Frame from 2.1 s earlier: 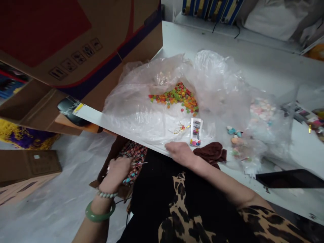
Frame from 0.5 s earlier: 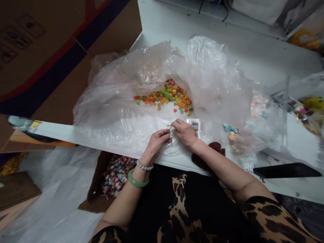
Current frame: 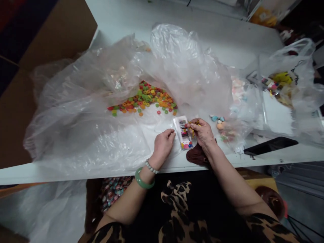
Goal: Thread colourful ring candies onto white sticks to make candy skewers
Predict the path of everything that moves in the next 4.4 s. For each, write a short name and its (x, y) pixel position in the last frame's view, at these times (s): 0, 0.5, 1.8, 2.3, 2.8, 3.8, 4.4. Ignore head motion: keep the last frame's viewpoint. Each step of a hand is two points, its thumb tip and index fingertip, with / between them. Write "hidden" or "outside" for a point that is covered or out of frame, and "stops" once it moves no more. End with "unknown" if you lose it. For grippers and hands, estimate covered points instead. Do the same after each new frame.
gold twist ties: (193, 127) (196, 139) (296, 87) hidden hidden hidden hidden
printed candy wrapper bags: (184, 132) (204, 141) (304, 128) (288, 102) (311, 109) (270, 83) (268, 84)
brown cloth: (198, 155) (198, 155) (198, 155) (198, 155) (198, 155) (207, 150) (212, 157)
left hand: (173, 133)/(175, 135) (183, 128)/(176, 132) (252, 123)/(244, 111) (256, 96)/(261, 89) (299, 97)/(299, 91) (208, 134)/(206, 135) (248, 140)/(243, 144)
right hand: (189, 125)/(191, 124) (190, 135)/(187, 131) (300, 93)/(296, 91) unknown

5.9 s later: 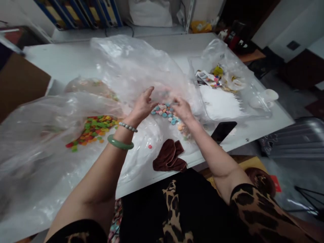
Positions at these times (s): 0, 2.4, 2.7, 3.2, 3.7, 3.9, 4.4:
brown cloth: (170, 157) (174, 159) (174, 155) (176, 156) (164, 157) stops
bundle of white sticks: hidden (195, 139) (202, 140) (195, 150) (190, 146) (185, 155) (175, 167)
left hand: (157, 102)/(154, 88) (170, 145)/(177, 139) (171, 152)/(176, 147) (171, 152)/(174, 148) (187, 143)/(185, 133) (182, 142)/(181, 143) (170, 155)/(165, 158)
right hand: (174, 107)/(171, 101) (193, 130)/(194, 129) (199, 134)/(200, 132) (190, 149)/(191, 147) (182, 143)/(183, 146) (177, 153)/(179, 154) (166, 164)/(167, 162)

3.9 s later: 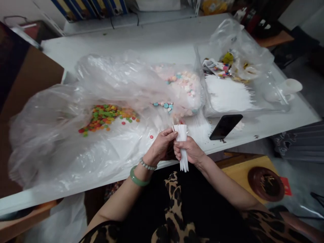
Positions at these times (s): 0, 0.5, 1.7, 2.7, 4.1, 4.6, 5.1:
large clear bag of pastel marshmallows: (162, 88) (162, 88) (162, 88) (162, 88) hidden (163, 85) (158, 82)
bundle of white sticks: (182, 146) (172, 157) (184, 140) (180, 131) (173, 119) (168, 123) (172, 104)
single white skewer stick: hidden (165, 149) (157, 157) (174, 127) (169, 121) (168, 126) (170, 108)
left hand: (179, 132)/(180, 134) (167, 145)/(163, 148) (148, 142)/(146, 145) (157, 124)/(163, 123) unknown
right hand: (174, 144)/(176, 145) (163, 153)/(165, 152) (174, 138)/(178, 136) (172, 126)/(175, 123) (167, 117)/(166, 117) (163, 121)/(162, 119) (163, 102)/(165, 100)

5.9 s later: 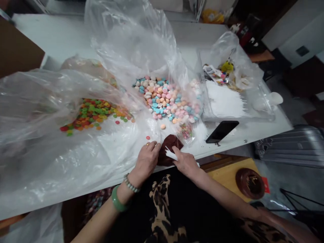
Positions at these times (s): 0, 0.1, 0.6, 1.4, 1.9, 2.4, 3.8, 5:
brown cloth: (170, 148) (170, 149) (242, 150) (241, 136) stops
bundle of white sticks: (175, 157) (176, 157) (267, 161) (201, 144) (191, 137) (187, 143) (186, 138) (183, 140)
single white skewer stick: (170, 151) (170, 149) hidden hidden (187, 135) (182, 140) (182, 139) (180, 144)
left hand: (158, 149)/(161, 146) (159, 151)/(161, 149) (175, 151)/(176, 151) (186, 154)/(189, 151) (168, 142)/(171, 141) (165, 125)/(166, 126) (162, 120)/(163, 122) (158, 126)/(160, 127)
right hand: (175, 160)/(172, 150) (176, 158)/(173, 154) (257, 152)/(265, 160) (192, 143)/(193, 137) (182, 134)/(183, 130) (178, 140)/(178, 137) (178, 138)/(178, 136) (174, 140)/(175, 138)

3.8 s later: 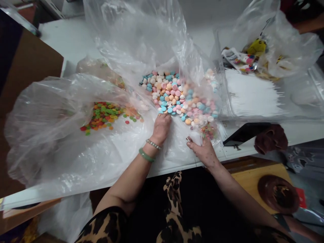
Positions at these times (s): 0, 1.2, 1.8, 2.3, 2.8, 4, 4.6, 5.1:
bundle of white sticks: (197, 142) (194, 143) (203, 139) (215, 133) (189, 141) (187, 140) (174, 143) (168, 143)
single white skewer stick: (192, 142) (190, 148) (197, 146) (203, 130) (177, 137) (177, 137) (164, 143) (159, 144)
pink marshmallow: hidden hidden hidden (160, 117) (167, 127) (174, 134) (160, 139) (154, 140)
red ring candy: hidden hidden hidden hidden hidden (127, 122) (127, 122) (133, 126)
left hand: (171, 120)/(172, 122) (167, 127)/(169, 128) (167, 127)/(169, 127) (165, 119)/(164, 114) (167, 124)/(169, 122) (164, 138)/(165, 132) (131, 130)/(134, 128) (134, 128)/(135, 130)
right hand: (188, 142)/(188, 139) (184, 143)/(186, 141) (189, 138)/(190, 135) (194, 132)/(194, 127) (179, 141)/(177, 138) (177, 141)/(178, 140) (164, 147)/(167, 146) (159, 147)/(160, 146)

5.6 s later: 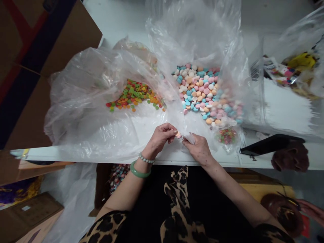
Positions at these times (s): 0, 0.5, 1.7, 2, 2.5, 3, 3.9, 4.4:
bundle of white sticks: (191, 140) (195, 136) (216, 136) (215, 137) (214, 137) (213, 139) (201, 139) (197, 132)
single white skewer stick: (182, 138) (188, 135) (208, 135) (207, 135) (206, 136) (204, 137) (194, 139) (191, 133)
pink marshmallow: (178, 135) (186, 133) (206, 130) (205, 130) (203, 131) (201, 132) (192, 136) (189, 130)
red ring candy: (175, 132) (184, 130) (203, 126) (202, 126) (200, 127) (198, 128) (189, 133) hidden
blue and white marshmallow: hidden hidden (191, 123) (191, 123) (189, 121) (186, 117) (189, 128) (186, 126)
left hand: (178, 131)/(175, 132) (187, 127)/(181, 133) (183, 125)/(185, 125) (183, 122)/(182, 123) (189, 123)/(191, 123) (189, 119)/(189, 115) (189, 124)/(190, 125) (186, 123)/(188, 125)
right hand: (183, 141)/(180, 140) (186, 136)/(186, 138) (205, 134)/(206, 134) (204, 135)/(205, 134) (204, 135)/(203, 135) (202, 137)/(201, 137) (193, 139)/(194, 142) (187, 131)/(189, 135)

